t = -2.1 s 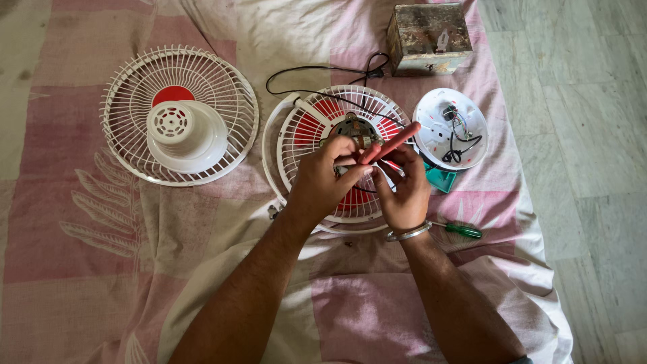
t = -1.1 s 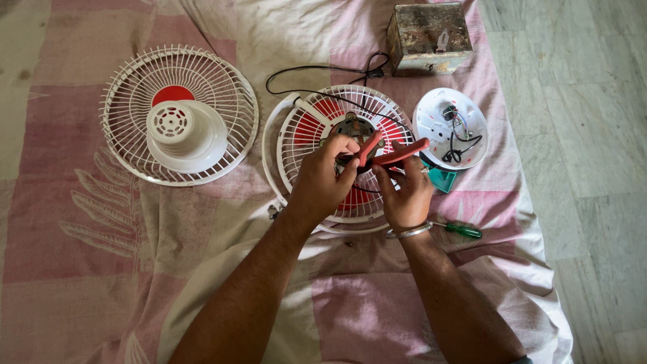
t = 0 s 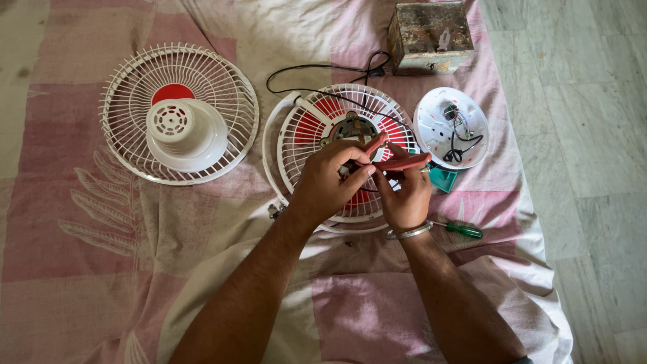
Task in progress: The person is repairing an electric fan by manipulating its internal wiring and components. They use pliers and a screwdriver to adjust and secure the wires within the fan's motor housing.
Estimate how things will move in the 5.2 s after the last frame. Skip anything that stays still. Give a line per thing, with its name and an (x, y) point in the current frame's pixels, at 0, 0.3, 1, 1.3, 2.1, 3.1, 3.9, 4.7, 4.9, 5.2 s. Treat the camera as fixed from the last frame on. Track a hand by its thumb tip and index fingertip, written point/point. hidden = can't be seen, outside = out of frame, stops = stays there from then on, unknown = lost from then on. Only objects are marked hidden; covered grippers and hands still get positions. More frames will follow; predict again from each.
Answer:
left hand: (373, 170)/(365, 162) (371, 168)/(359, 161) (381, 189)/(365, 169) (365, 162)/(353, 151) (376, 186)/(361, 136) (376, 182)/(365, 167) (368, 167)/(359, 154) (367, 168)/(357, 153) (373, 172)/(365, 145) (371, 173)/(366, 158)
right hand: (375, 171)/(391, 146) (381, 169)/(404, 138) (371, 182)/(375, 149) (375, 170)/(393, 141) (371, 181)/(375, 145) (367, 185)/(381, 140) (376, 172)/(390, 144) (376, 171)/(397, 139) (384, 166)/(405, 136) (369, 177)/(388, 145)

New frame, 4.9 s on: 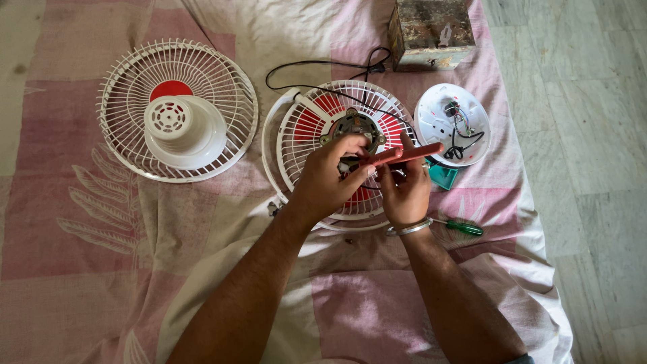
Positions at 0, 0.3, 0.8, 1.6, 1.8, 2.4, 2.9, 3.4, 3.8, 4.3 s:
red-handled pliers: (386, 158) (384, 152) (375, 154) (375, 159) (373, 160) (380, 155) (371, 155) (379, 153) (370, 157) (372, 154)
left hand: (373, 169)/(365, 142) (371, 170)/(366, 155) (369, 168)/(362, 156) (381, 186)/(366, 172) (379, 187)/(363, 164) (375, 175)/(366, 161) (378, 180)/(359, 160) (373, 170)/(365, 156) (381, 187)/(366, 172) (358, 153)/(354, 128)
right hand: (384, 164)/(405, 133) (369, 174)/(388, 142) (372, 174)/(380, 146) (362, 182)/(385, 142) (369, 176)/(375, 148) (375, 169)/(392, 138) (372, 175)/(379, 147) (377, 169)/(395, 138) (366, 182)/(373, 147) (375, 165)/(384, 146)

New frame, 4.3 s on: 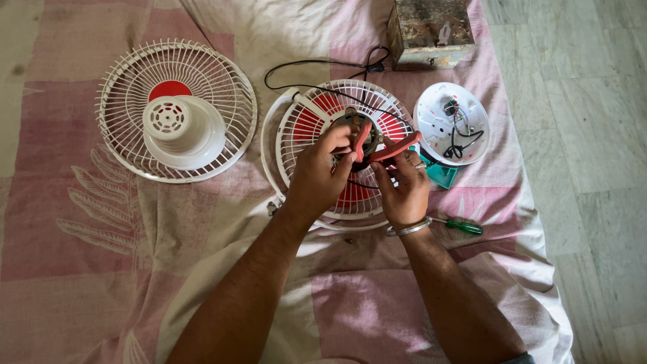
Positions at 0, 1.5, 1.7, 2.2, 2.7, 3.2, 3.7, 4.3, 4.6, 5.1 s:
red-handled pliers: (372, 153) (387, 157) (389, 161) (407, 166) (429, 158) (443, 169) (443, 170) (424, 173) stops
left hand: (357, 152)/(353, 127) (355, 154)/(358, 134) (355, 153)/(356, 132) (359, 154)/(358, 133) (356, 152)/(354, 132) (343, 173)/(339, 171) (342, 205)/(331, 192) (334, 209)/(329, 182) (334, 207)/(330, 183) (336, 180)/(312, 135)
right hand: (375, 164)/(384, 145) (371, 170)/(394, 143) (366, 178)/(380, 147) (379, 165)/(404, 150) (428, 145)/(432, 145) (477, 148)/(448, 151) (478, 146)/(447, 155) (425, 146)/(425, 147) (426, 147)/(424, 149) (423, 146)/(420, 147)

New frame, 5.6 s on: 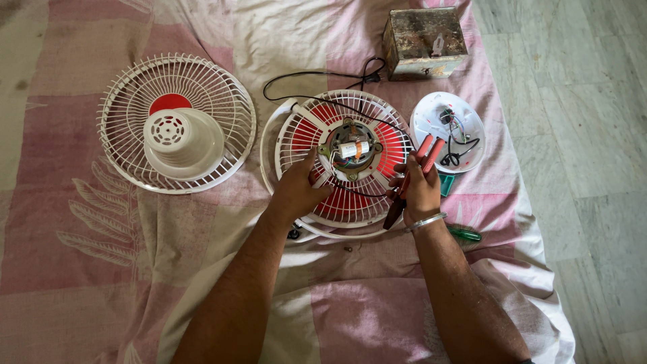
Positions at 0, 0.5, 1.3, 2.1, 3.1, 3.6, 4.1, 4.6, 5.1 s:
red-handled pliers: (410, 182) (412, 182) (452, 175) (379, 212) (278, 188) (251, 180) (294, 204) (302, 214) (304, 214)
green-handled screwdriver: (456, 232) (456, 232) (456, 232) (456, 232) (456, 232) (437, 242) (456, 228) (365, 228) (362, 206)
left hand: (330, 192)/(313, 145) (334, 194)/(309, 147) (334, 191)/(307, 146) (362, 181)/(386, 210) (295, 176)/(288, 172) (256, 171)/(266, 166) (303, 194)/(301, 208) (310, 200)/(313, 210) (311, 200)/(314, 217)
right hand: (412, 158)/(410, 158) (411, 159)/(414, 159) (462, 149)/(459, 148) (370, 208)/(413, 187) (442, 230)/(454, 206) (438, 233)/(443, 221) (459, 219)/(468, 208) (384, 206)/(385, 189) (377, 197)/(374, 183)

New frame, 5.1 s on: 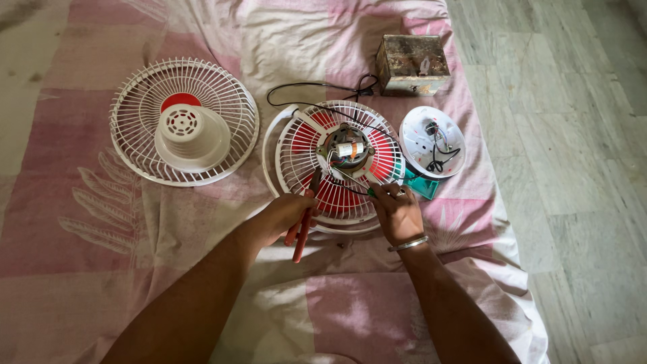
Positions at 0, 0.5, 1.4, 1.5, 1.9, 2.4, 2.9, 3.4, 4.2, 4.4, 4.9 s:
green-handled screwdriver: (367, 189) (371, 190) (375, 188) (375, 188) (385, 187) (383, 190) (382, 193) (383, 196) (385, 194) stops
left hand: (313, 200)/(315, 216) (314, 203)/(317, 216) (313, 210)/(316, 223) (312, 209)/(317, 221) (315, 210)/(317, 222) (314, 207)/(318, 221) (316, 209)/(319, 221) (317, 208)/(317, 221) (319, 217)/(317, 230) (319, 219)/(312, 232) (316, 216)/(317, 229)
right hand: (373, 198)/(371, 185) (373, 198)/(372, 184) (374, 197)/(374, 182) (373, 198)/(374, 182) (385, 195)/(386, 178) (384, 199)/(382, 183) (384, 203)/(382, 187) (385, 209)/(380, 193) (386, 206)/(382, 191) stops

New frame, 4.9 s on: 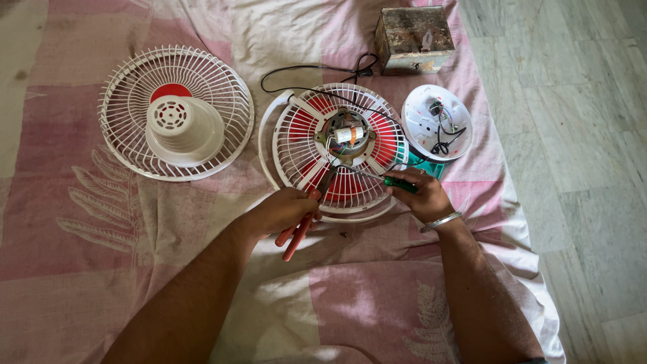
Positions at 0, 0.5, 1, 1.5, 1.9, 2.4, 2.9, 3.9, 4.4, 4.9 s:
red-handled pliers: (308, 210) (305, 207) (300, 205) (302, 202) (302, 202) (300, 205) (298, 198) (296, 208) (294, 208) (299, 214)
green-handled screwdriver: (384, 180) (384, 183) (382, 177) (375, 177) (373, 179) (368, 179) (368, 180) (370, 177) stops
left hand: (314, 207)/(315, 221) (311, 201)/(315, 215) (307, 199)/(309, 213) (310, 198)/(312, 210) (309, 198)/(312, 211) (308, 199)/(310, 213) (306, 196)/(307, 206) (308, 196)/(302, 221) (306, 195)/(300, 219) (310, 210)/(306, 224)
right hand: (387, 191)/(386, 176) (392, 197)/(387, 177) (386, 189)/(386, 173) (377, 186)/(377, 171) (377, 190)/(377, 173) (371, 187)/(371, 171) (372, 189)/(372, 173) (371, 186)/(375, 170) stops

